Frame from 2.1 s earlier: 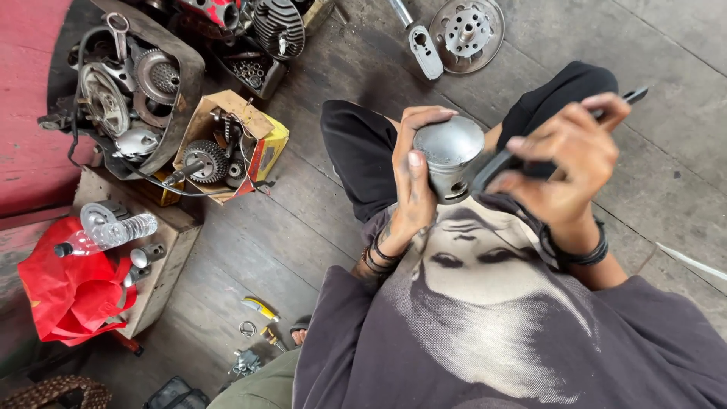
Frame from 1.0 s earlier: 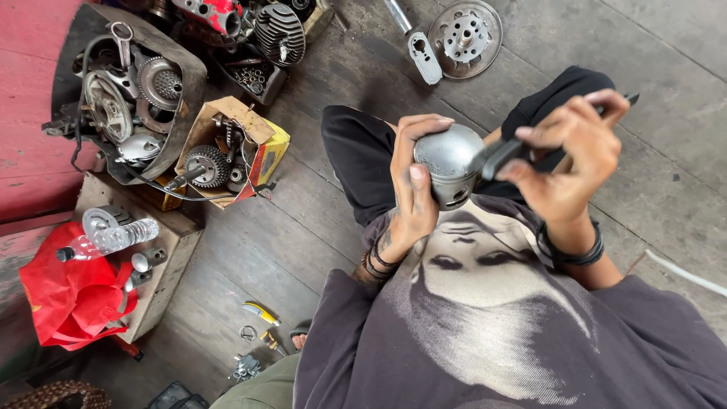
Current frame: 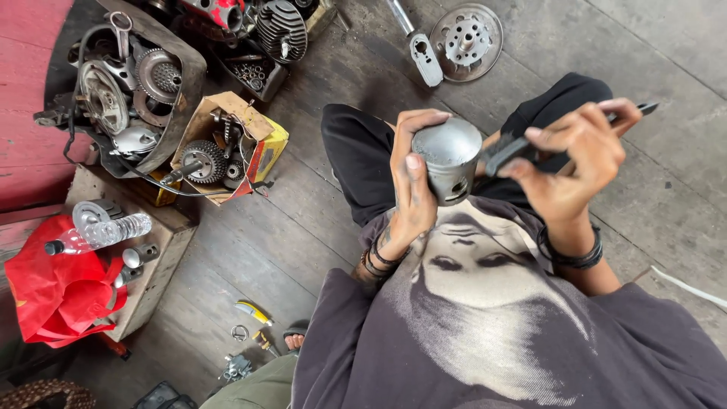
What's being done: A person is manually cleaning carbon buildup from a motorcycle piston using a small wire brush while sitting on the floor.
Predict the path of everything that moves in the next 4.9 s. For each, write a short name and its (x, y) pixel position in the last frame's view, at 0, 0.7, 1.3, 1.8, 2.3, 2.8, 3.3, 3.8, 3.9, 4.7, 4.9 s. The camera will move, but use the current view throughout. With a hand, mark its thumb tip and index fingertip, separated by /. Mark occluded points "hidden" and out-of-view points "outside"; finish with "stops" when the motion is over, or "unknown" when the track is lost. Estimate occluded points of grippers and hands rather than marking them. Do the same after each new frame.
black-handled wire brush: (557, 142) (542, 152) (553, 135) (560, 130) (560, 138) (555, 142) (587, 110) (567, 119) (561, 123) (566, 129) (549, 149)
left hand: (413, 152)/(443, 118) (420, 150)/(443, 115) (418, 152)/(453, 120) (446, 176)/(465, 115) (484, 179)/(454, 120) (482, 183)/(450, 116) (451, 163)/(455, 96) (410, 143)/(469, 110) (404, 135)/(475, 101) (445, 168)/(436, 103) (436, 167)/(433, 103)
right hand: (496, 164)/(529, 146) (477, 185)/(506, 157) (498, 169)/(522, 146) (505, 154)/(536, 134) (493, 160)/(528, 144) (488, 168)/(517, 150) (575, 125)/(587, 104) (556, 140)/(561, 113) (549, 142)/(555, 117) (492, 162)/(528, 143) (480, 185)/(511, 160)

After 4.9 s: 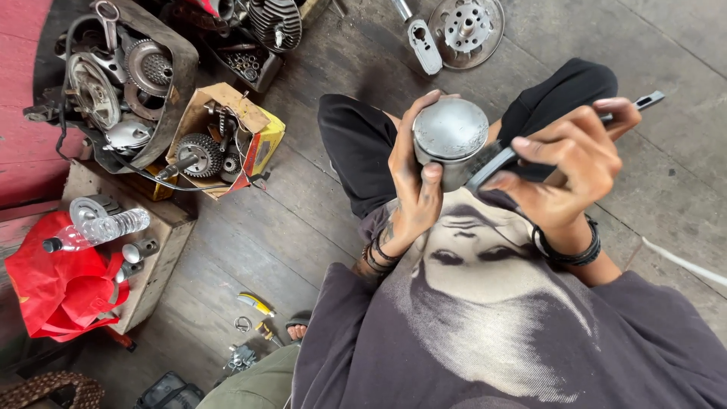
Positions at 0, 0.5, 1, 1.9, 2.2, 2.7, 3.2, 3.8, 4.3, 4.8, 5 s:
silver metal piston: (450, 139) (448, 140) (446, 137) (453, 151) (441, 152) (439, 150) (449, 151) (444, 158) (445, 154) (448, 147) (444, 137)
black-handled wire brush: (554, 142) (552, 127) (573, 117) (574, 104) (568, 107) (539, 121) (556, 134) (567, 114) (560, 106) (541, 120) (550, 111)
left hand: (437, 162)/(434, 94) (438, 160)/(433, 97) (446, 156)/(425, 98) (411, 139)/(455, 98) (396, 118)/(453, 92) (420, 148)/(449, 95) (428, 153)/(456, 108) (405, 153)/(458, 123) (392, 119)/(462, 103) (414, 129)/(459, 96) (408, 122)/(455, 88)
right hand: (482, 180)/(514, 154) (498, 160)/(523, 140) (494, 142)/(533, 128) (517, 131)/(548, 114) (545, 126)/(563, 106) (471, 160)/(505, 130) (480, 173)/(516, 144) (494, 141)/(532, 124) (533, 124)/(554, 108) (501, 140)/(520, 123) (498, 132)/(525, 113)

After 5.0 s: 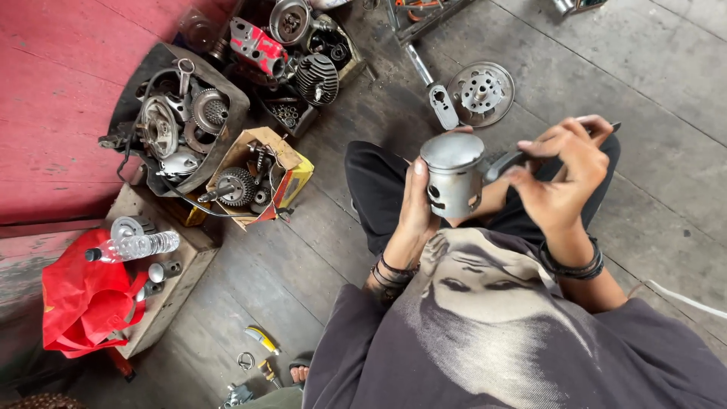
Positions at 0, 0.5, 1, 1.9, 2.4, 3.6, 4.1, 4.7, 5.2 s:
silver metal piston: (453, 173) (449, 164) (448, 172) (448, 189) (449, 184) (448, 166) (453, 173) stops
black-handled wire brush: (543, 152) (547, 139) (559, 141) (556, 144) (557, 146) (554, 167) (561, 162) (557, 161) (556, 155)
left hand: (422, 159)/(463, 134) (414, 142)/(458, 122) (402, 152)/(466, 129) (403, 171)/(447, 163) (407, 162)/(464, 151) (433, 171)/(435, 140) (427, 172)/(450, 144) (419, 169)/(457, 146) (427, 167)/(450, 145)
right hand: (498, 168)/(523, 155) (488, 155)/(519, 142) (507, 165)/(536, 146) (505, 170)/(528, 151) (503, 172)/(527, 155) (468, 190)/(497, 168) (486, 192)/(519, 169) (486, 189)/(519, 172) (488, 180)/(516, 163)

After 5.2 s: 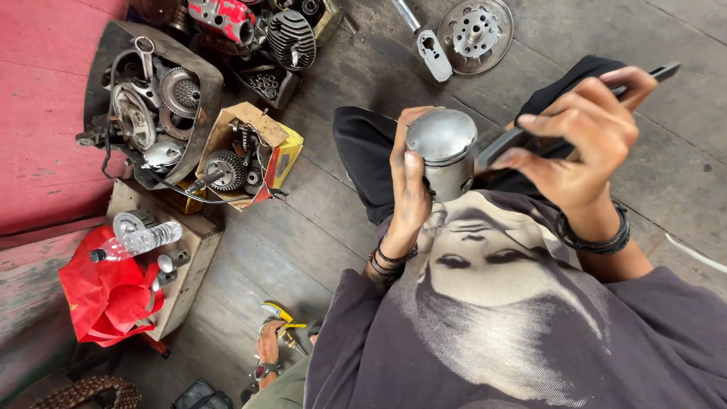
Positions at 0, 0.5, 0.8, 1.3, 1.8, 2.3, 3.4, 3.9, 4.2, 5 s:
silver metal piston: (444, 150) (450, 151) (452, 151) (451, 167) (452, 171) (445, 173) (454, 140) stops
black-handled wire brush: (566, 119) (567, 132) (574, 134) (616, 99) (561, 125) (559, 122) (580, 114) (587, 119) (577, 120) (586, 110)
left hand: (413, 149)/(441, 116) (414, 147)/(455, 116) (421, 147)/(450, 115) (403, 133)/(459, 119) (405, 133)/(469, 133) (399, 142)/(462, 136) (428, 147)/(432, 103) (430, 149)/(417, 111) (431, 146)/(422, 111) (429, 146)/(425, 111)
right hand: (485, 155)/(519, 131) (470, 181)/(509, 149) (469, 181)/(506, 147) (588, 104)/(612, 95) (515, 159)/(538, 131) (501, 153)/(531, 134) (479, 154)/(534, 124) (484, 149)/(539, 129) (477, 149)/(526, 130) (495, 141)/(547, 126)

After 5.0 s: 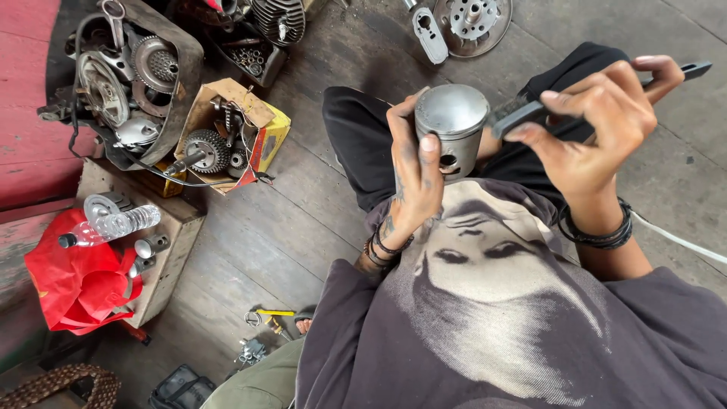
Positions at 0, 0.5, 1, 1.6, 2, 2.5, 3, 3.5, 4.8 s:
silver metal piston: (452, 128) (456, 129) (445, 128) (436, 135) (448, 139) (445, 129) (446, 140) (432, 134) (438, 132)
black-handled wire brush: (588, 101) (565, 121) (544, 140) (535, 144) (557, 121) (546, 139) (568, 110) (533, 134) (549, 133)
left hand: (427, 134)/(423, 96) (427, 131)/(430, 94) (408, 122)/(427, 94) (391, 120)/(435, 95) (402, 121)/(444, 101) (442, 136)/(427, 82) (402, 120)/(451, 90) (397, 116)/(429, 86) (405, 124)/(422, 87)
right hand: (494, 130)/(547, 116) (486, 159)/(519, 128) (470, 177)/(497, 154) (471, 179)/(492, 154) (482, 151)/(515, 129) (468, 171)/(502, 152) (477, 141)/(512, 119) (461, 164)/(495, 147) (468, 164)/(504, 144)

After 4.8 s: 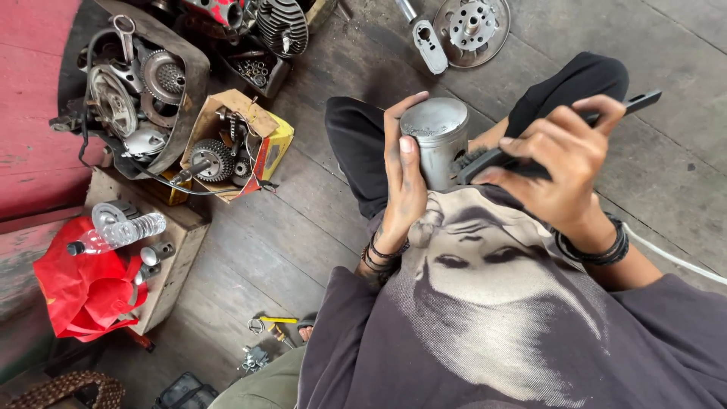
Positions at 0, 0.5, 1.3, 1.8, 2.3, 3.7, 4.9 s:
silver metal piston: (437, 140) (434, 132) (429, 134) (428, 136) (423, 138) (413, 133) (409, 132)
black-handled wire brush: (548, 141) (530, 150) (526, 152) (530, 151) (537, 131) (497, 182) (494, 183)
left hand: (405, 133)/(422, 96) (393, 124)/(417, 88) (380, 130)/(409, 89) (377, 131)/(413, 89) (368, 122)/(421, 88) (363, 140)/(387, 87) (358, 144)/(385, 86)
right hand: (467, 171)/(504, 152) (457, 186)/(492, 165) (454, 190)/(490, 167) (461, 189)/(492, 167) (528, 139)/(529, 123) (477, 169)/(479, 172) (474, 172)/(477, 176)

